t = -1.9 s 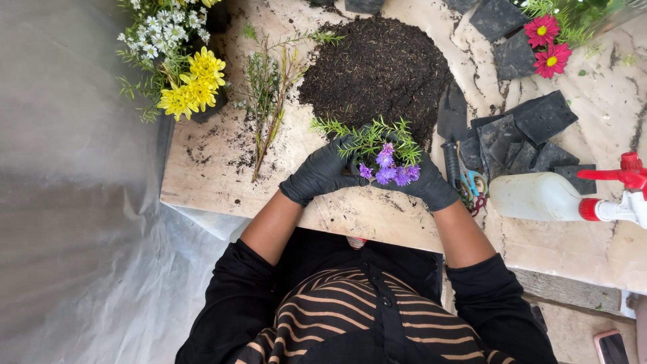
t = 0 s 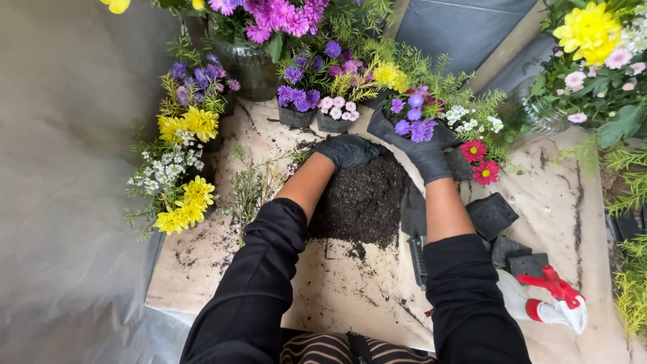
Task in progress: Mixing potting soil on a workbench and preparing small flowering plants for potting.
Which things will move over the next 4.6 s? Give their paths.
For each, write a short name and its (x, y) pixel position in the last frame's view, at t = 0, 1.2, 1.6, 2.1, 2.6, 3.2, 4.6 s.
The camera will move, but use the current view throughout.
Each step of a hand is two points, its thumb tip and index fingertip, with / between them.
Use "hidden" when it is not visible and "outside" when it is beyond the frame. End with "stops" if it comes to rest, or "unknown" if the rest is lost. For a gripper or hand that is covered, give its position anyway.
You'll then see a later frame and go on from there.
purple flowers in black planting bag: (406, 117) (382, 119) (379, 116) (380, 123) stops
black garden trowel: (414, 227) (414, 227) (414, 227) (414, 227) (414, 227) (416, 230) (431, 240)
pile of dark potting soil: (358, 197) (358, 197) (358, 197) (358, 197) (357, 217) (354, 205) (354, 205)
left hand: (381, 150)/(376, 144) (375, 163)/(367, 158) (376, 163)/(366, 158) (381, 161)/(373, 159) (375, 169)/(375, 160) (310, 218)/(319, 204) (309, 188)/(290, 165)
right hand: (387, 134)/(396, 110) (380, 142)/(393, 110) (377, 140)/(387, 109) (395, 146)/(387, 141) (377, 166)/(374, 157) (407, 268)/(418, 245) (426, 273)/(438, 249)

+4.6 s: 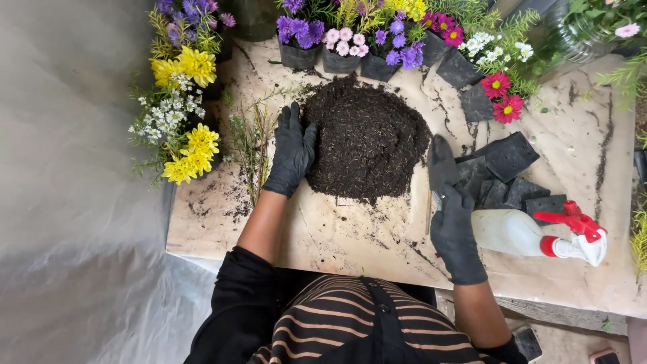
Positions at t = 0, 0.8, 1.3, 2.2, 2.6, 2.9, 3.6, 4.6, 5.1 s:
black garden trowel: (443, 177) (429, 115) (403, 105) (355, 81) (342, 81) (338, 81) (326, 79) (355, 86) (392, 91)
pile of dark potting soil: (364, 140) (361, 141) (360, 143) (359, 145) (355, 145) (356, 147) (354, 150) (359, 147) (358, 143)
left hand: (316, 126)/(295, 102) (336, 92)/(327, 74) (338, 99)/(338, 82) (338, 100)/(338, 85) (339, 100)/(338, 88) (340, 100)/(339, 87) (339, 100)/(339, 88) (338, 102)/(340, 90) (337, 91)/(340, 80)
right hand: (438, 207)/(450, 183) (434, 149)/(446, 121) (425, 137)/(411, 109) (387, 102)/(363, 84) (373, 102)/(351, 86) (369, 101)/(344, 87) (354, 97)/(333, 85) (384, 107)/(361, 89) (410, 117)/(396, 93)

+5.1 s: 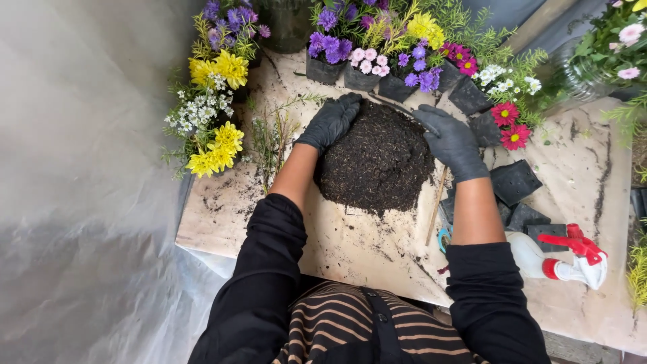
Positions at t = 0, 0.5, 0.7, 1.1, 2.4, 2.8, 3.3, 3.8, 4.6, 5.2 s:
black garden trowel: (406, 113) (433, 123) (436, 129) (418, 126) (441, 144) (442, 147) (447, 179) (433, 159) (463, 170) (463, 165)
left hand: (358, 106)/(361, 97) (361, 109)/(366, 104) (370, 108)/(373, 99) (380, 108)/(378, 104) (352, 128)/(349, 114) (377, 131)/(379, 114) (340, 146)/(337, 128) (351, 149)/(351, 126) (337, 153)/(334, 131) (342, 147)/(333, 125)
right hand: (426, 136)/(415, 113) (445, 150)/(439, 124) (448, 156)/(447, 132) (433, 155)/(428, 131) (445, 171)/(456, 154) (443, 182)/(455, 158) (443, 210)/(454, 192) (429, 200)/(438, 178) (449, 205)/(470, 190) (426, 146)/(439, 133)

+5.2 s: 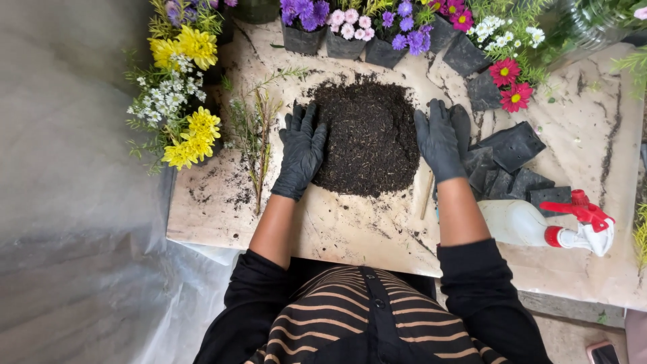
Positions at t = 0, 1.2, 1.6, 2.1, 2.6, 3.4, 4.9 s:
left hand: (325, 126)/(314, 103) (358, 78)/(356, 66) (345, 68)/(354, 63) (332, 110)/(333, 89) (330, 121)/(338, 97) (320, 114)/(336, 97) (322, 115)/(334, 100)
right hand: (416, 117)/(431, 101) (353, 86)/(347, 74) (347, 92)/(342, 85) (370, 155)/(364, 120) (376, 164)/(357, 133) (348, 170)/(329, 146) (379, 168)/(361, 131)

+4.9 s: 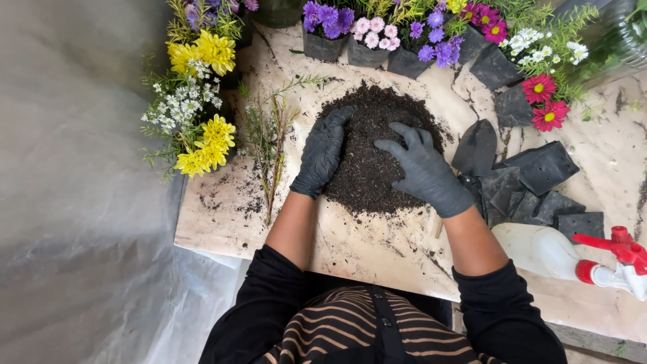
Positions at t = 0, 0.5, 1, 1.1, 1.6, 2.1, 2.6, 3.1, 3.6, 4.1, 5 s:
right hand: (395, 183)/(379, 144) (362, 182)/(359, 133) (382, 165)/(366, 149) (383, 160)/(365, 146) (357, 175)/(355, 140) (375, 189)/(362, 147) (391, 168)/(374, 150) (390, 178)/(376, 149) (388, 163)/(357, 132) (352, 159)/(357, 113) (358, 170)/(357, 128)

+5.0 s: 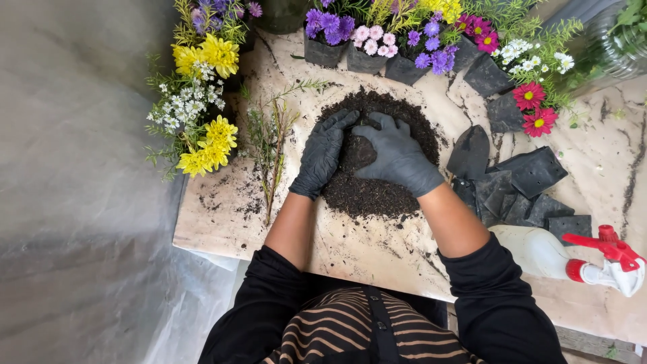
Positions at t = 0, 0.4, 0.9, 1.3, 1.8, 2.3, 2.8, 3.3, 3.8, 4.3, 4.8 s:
left hand: (339, 128)/(356, 114) (335, 128)/(346, 105) (336, 128)/(347, 105) (336, 129)/(347, 106) (337, 130)/(349, 107) (340, 129)/(343, 103) (338, 130)/(347, 105) (339, 132)/(351, 110) (336, 131)/(353, 114) stops
right hand: (357, 172)/(356, 131) (364, 156)/(354, 128) (355, 165)/(347, 145) (375, 153)/(361, 121) (381, 155)/(380, 119) (351, 149)/(353, 101) (362, 138)/(357, 116) (379, 176)/(376, 119) (380, 167)/(378, 122) (393, 157)/(381, 134) (385, 162)/(380, 133)

